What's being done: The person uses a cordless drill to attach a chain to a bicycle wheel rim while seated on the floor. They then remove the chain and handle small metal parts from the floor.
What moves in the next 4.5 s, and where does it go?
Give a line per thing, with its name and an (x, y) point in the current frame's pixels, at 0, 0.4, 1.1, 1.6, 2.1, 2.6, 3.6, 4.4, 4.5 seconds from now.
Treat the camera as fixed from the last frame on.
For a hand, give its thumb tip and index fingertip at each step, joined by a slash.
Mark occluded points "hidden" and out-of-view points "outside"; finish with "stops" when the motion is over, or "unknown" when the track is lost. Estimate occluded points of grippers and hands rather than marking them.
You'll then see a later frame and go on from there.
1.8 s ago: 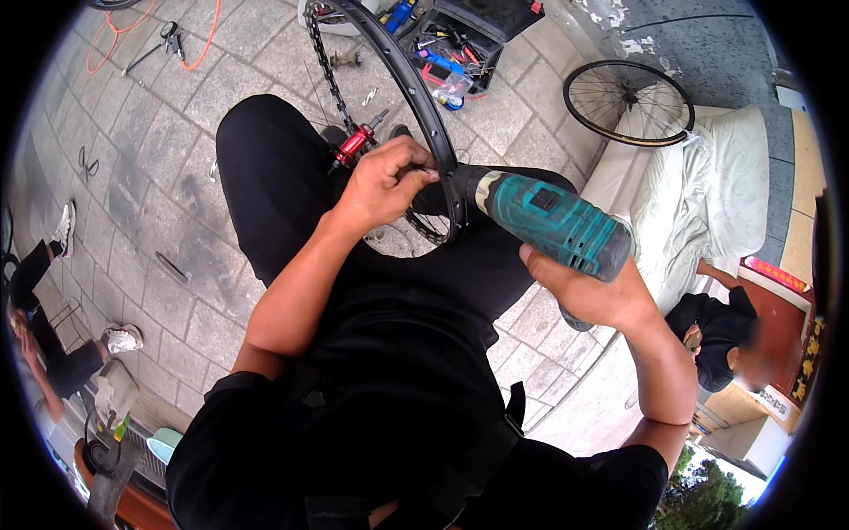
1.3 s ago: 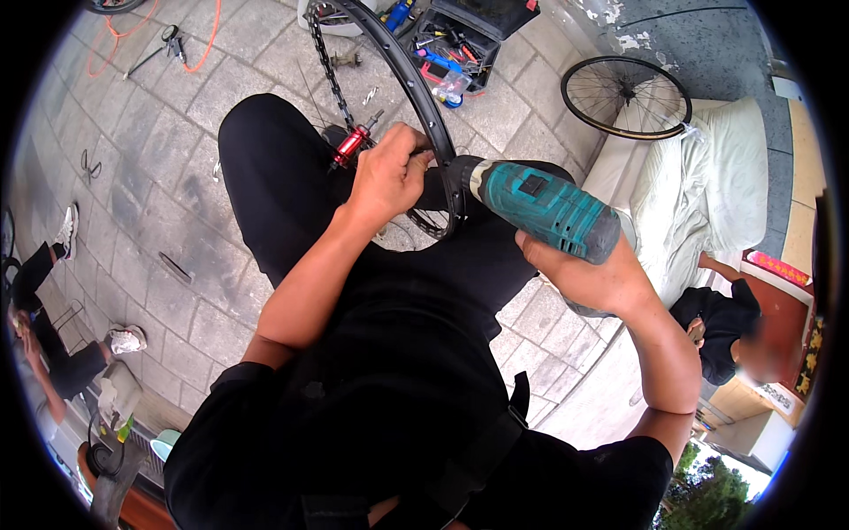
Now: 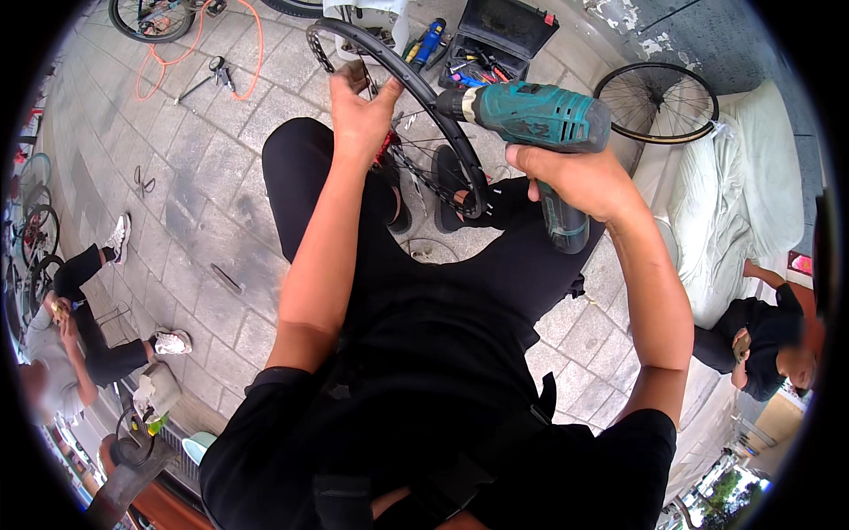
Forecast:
teal cordless drill: (537, 122) (525, 139) (511, 140) (557, 177) (553, 176) (554, 169) (566, 142) stops
black bicycle wheel with red hub: (402, 126) (402, 120) (412, 123) (436, 141) (419, 134) (421, 130) (430, 129) stops
left hand: (401, 79)/(358, 67) (418, 99)/(390, 79) (415, 124)/(424, 123) (435, 147)/(442, 134) (433, 134)/(438, 121) (447, 139)/(454, 124) (466, 143)/(470, 134) stops
right hand: (509, 151)/(513, 147) (496, 161)/(490, 142) (487, 155)/(476, 139) (530, 195)/(522, 180) (528, 205)/(532, 191) (543, 207)/(544, 195) (539, 178)/(545, 164) (546, 181)/(543, 160) (546, 182)/(542, 161)

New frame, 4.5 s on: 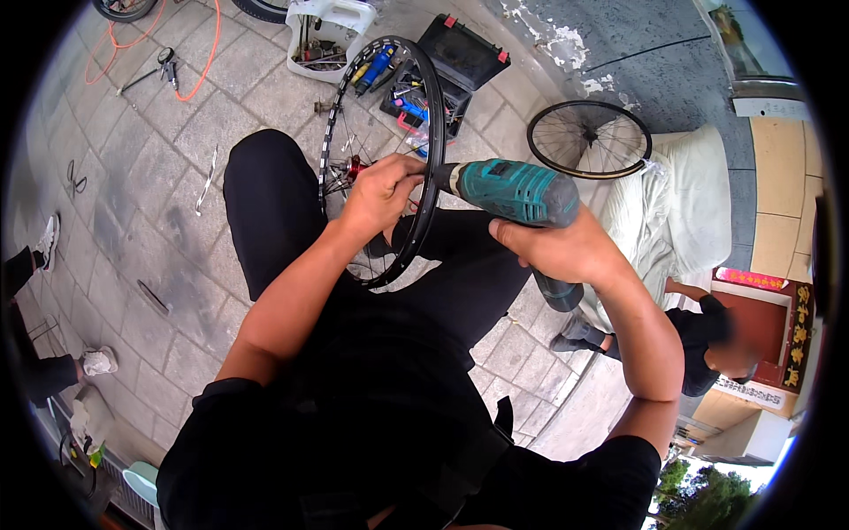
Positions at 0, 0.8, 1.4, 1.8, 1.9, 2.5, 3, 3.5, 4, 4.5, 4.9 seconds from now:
teal cordless drill: (517, 193) (486, 178) (494, 174) (494, 172) (508, 168) (496, 152) (483, 111) (465, 72) (434, 98) (490, 149) (490, 155)
black bicycle wheel with red hub: (382, 159) (393, 160) (393, 162) (396, 164) (389, 154) (380, 154) (376, 179) (364, 170) (357, 181) (370, 181) (356, 177)
left hand: (415, 179)/(420, 171) (395, 170)/(400, 163) (392, 169)/(396, 165) (387, 147)/(389, 143) (390, 142)/(390, 136) (376, 168)/(384, 162) (358, 138)/(365, 132) (353, 106)/(361, 99) (322, 129)/(325, 120) (358, 148)/(362, 142) (366, 157)/(369, 150)
right hand: (500, 231)/(495, 209) (491, 226)/(496, 221) (494, 229)/(496, 226) (502, 216)/(505, 208) (506, 205)/(505, 197) (484, 191)/(487, 191) (467, 166)/(468, 162) (445, 125)/(447, 115) (415, 158)/(415, 150) (463, 188)/(461, 178) (467, 198)/(464, 174)

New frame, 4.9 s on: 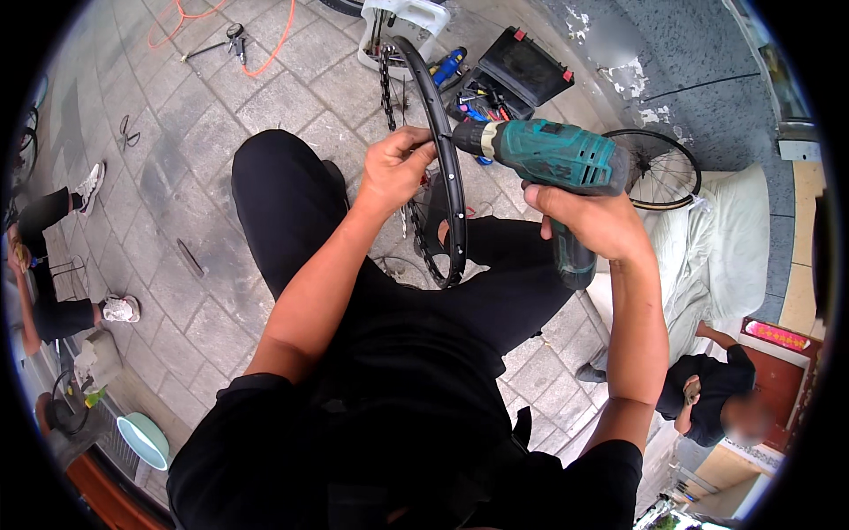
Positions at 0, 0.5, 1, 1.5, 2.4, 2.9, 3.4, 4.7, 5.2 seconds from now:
teal cordless drill: (557, 158) (556, 135) (531, 99) (533, 96) (543, 110) (546, 89) (523, 73) (566, 108) (602, 192)
black bicycle wheel with red hub: (422, 166) (426, 163) (427, 163) (429, 162) (444, 169) (444, 162) (435, 177) (444, 153) (452, 168)
left hand: (435, 148)/(438, 142) (438, 150)/(441, 145) (436, 152)/(439, 148) (436, 150)/(439, 146) (445, 142)/(446, 138) (449, 139)/(450, 138) (437, 133)/(435, 132) (451, 154)/(457, 152) (485, 171)/(490, 165)
right hand: (532, 195)/(531, 174) (535, 180)/(535, 163) (525, 155)/(527, 146) (533, 150)/(538, 145) (545, 144)/(564, 155) (553, 148)/(559, 150) (524, 142)/(524, 135) (564, 171)/(559, 163) (583, 227)/(579, 211)

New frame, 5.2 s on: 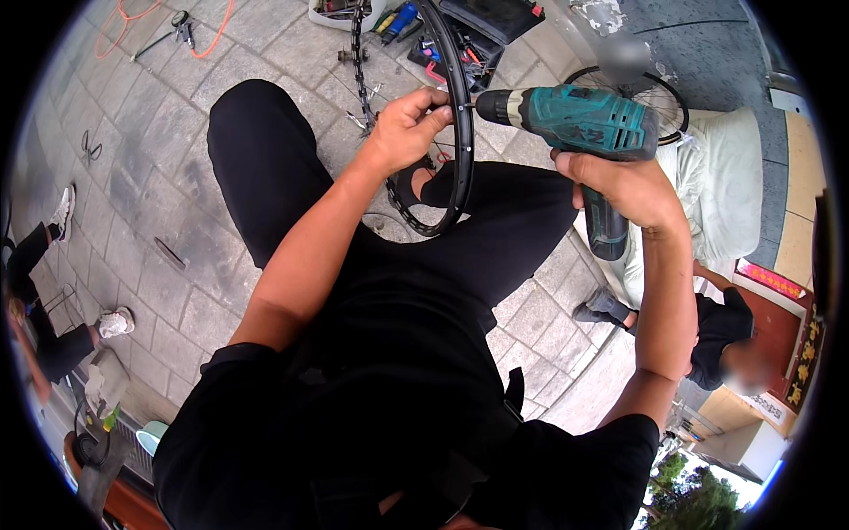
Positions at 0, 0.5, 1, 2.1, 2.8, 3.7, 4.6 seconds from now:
teal cordless drill: (584, 125) (579, 121) (566, 143) (526, 88) (516, 90) (521, 81) (532, 88)
black bicycle wheel with red hub: (414, 113) (412, 107) (412, 107) (411, 114) (411, 113) (413, 114) (387, 104)
left hand: (450, 111)/(456, 105) (448, 111)/(453, 106) (451, 116)/(459, 112) (408, 94)/(416, 86) (406, 96)/(415, 86) (407, 96)/(408, 92) (409, 115)/(410, 114)
right hand: (565, 164)/(559, 146) (563, 165)/(561, 147) (596, 163)/(588, 129) (557, 141)/(548, 125) (548, 140)/(539, 124) (546, 140)/(541, 118) (538, 130)/(525, 104)

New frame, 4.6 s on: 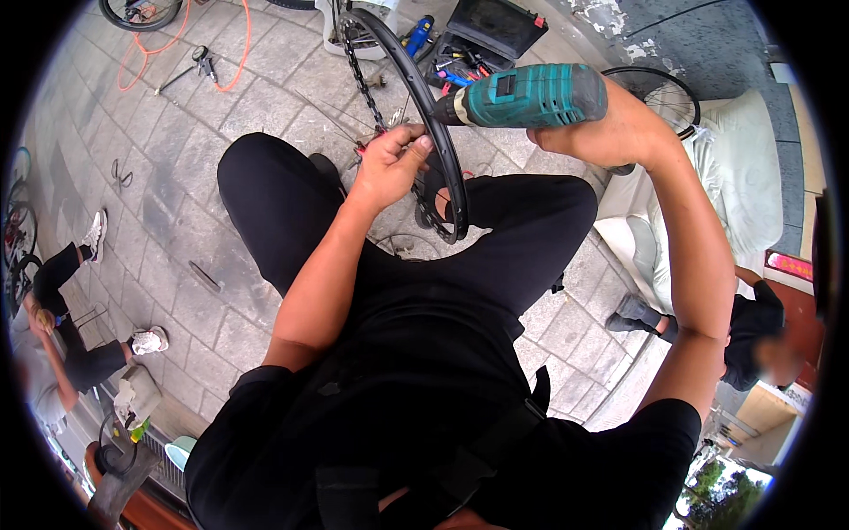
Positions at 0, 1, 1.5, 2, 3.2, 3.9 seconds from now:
teal cordless drill: (531, 99) (552, 152) (570, 157) (570, 153) (569, 172) (555, 162)
black bicycle wheel with red hub: (405, 129) (418, 123) (430, 119) (428, 116) (437, 122) (439, 121)
left hand: (426, 137)/(427, 136) (437, 138)/(437, 132) (454, 142)/(456, 134) (468, 149)/(470, 144) (448, 133)/(454, 126) (455, 137)/(460, 131)
right hand: (541, 138)/(526, 115) (538, 182)/(536, 170) (529, 171)/(537, 192) (542, 178)/(552, 188) (539, 190)/(546, 208) (528, 189)/(533, 188)

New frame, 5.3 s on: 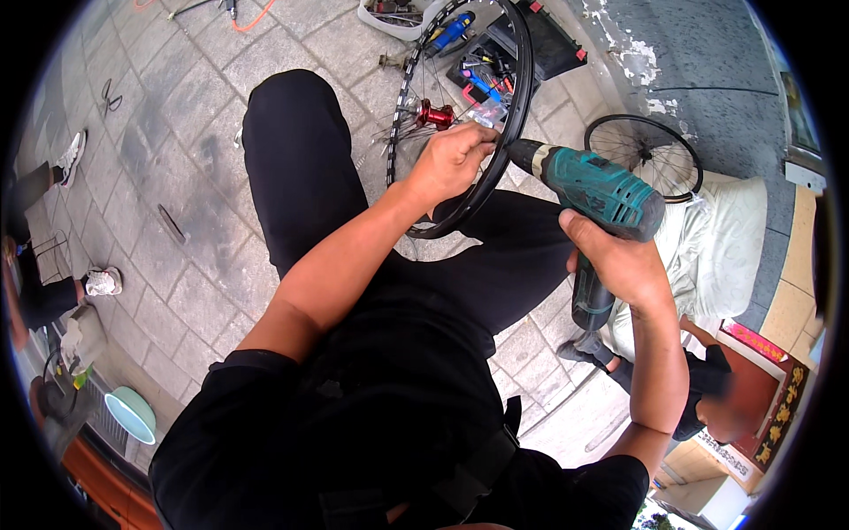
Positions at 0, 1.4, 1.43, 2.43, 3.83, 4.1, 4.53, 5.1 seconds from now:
teal cordless drill: (597, 196) (598, 190) (599, 191) (607, 177) (569, 184) (568, 188) (573, 183) (558, 168)
left hand: (490, 147)/(493, 139) (484, 140)/(489, 133) (483, 139)/(488, 132) (455, 131)/(466, 127) (474, 127)/(480, 123) (482, 134)/(486, 126) (483, 135)/(490, 127) (469, 124)/(479, 117)
right hand: (567, 216)/(570, 214) (566, 213)/(570, 213) (566, 213)/(570, 213) (575, 197)/(573, 194) (579, 218)/(586, 192) (601, 209)/(605, 183) (601, 209)/(605, 185) (582, 206)/(586, 177)

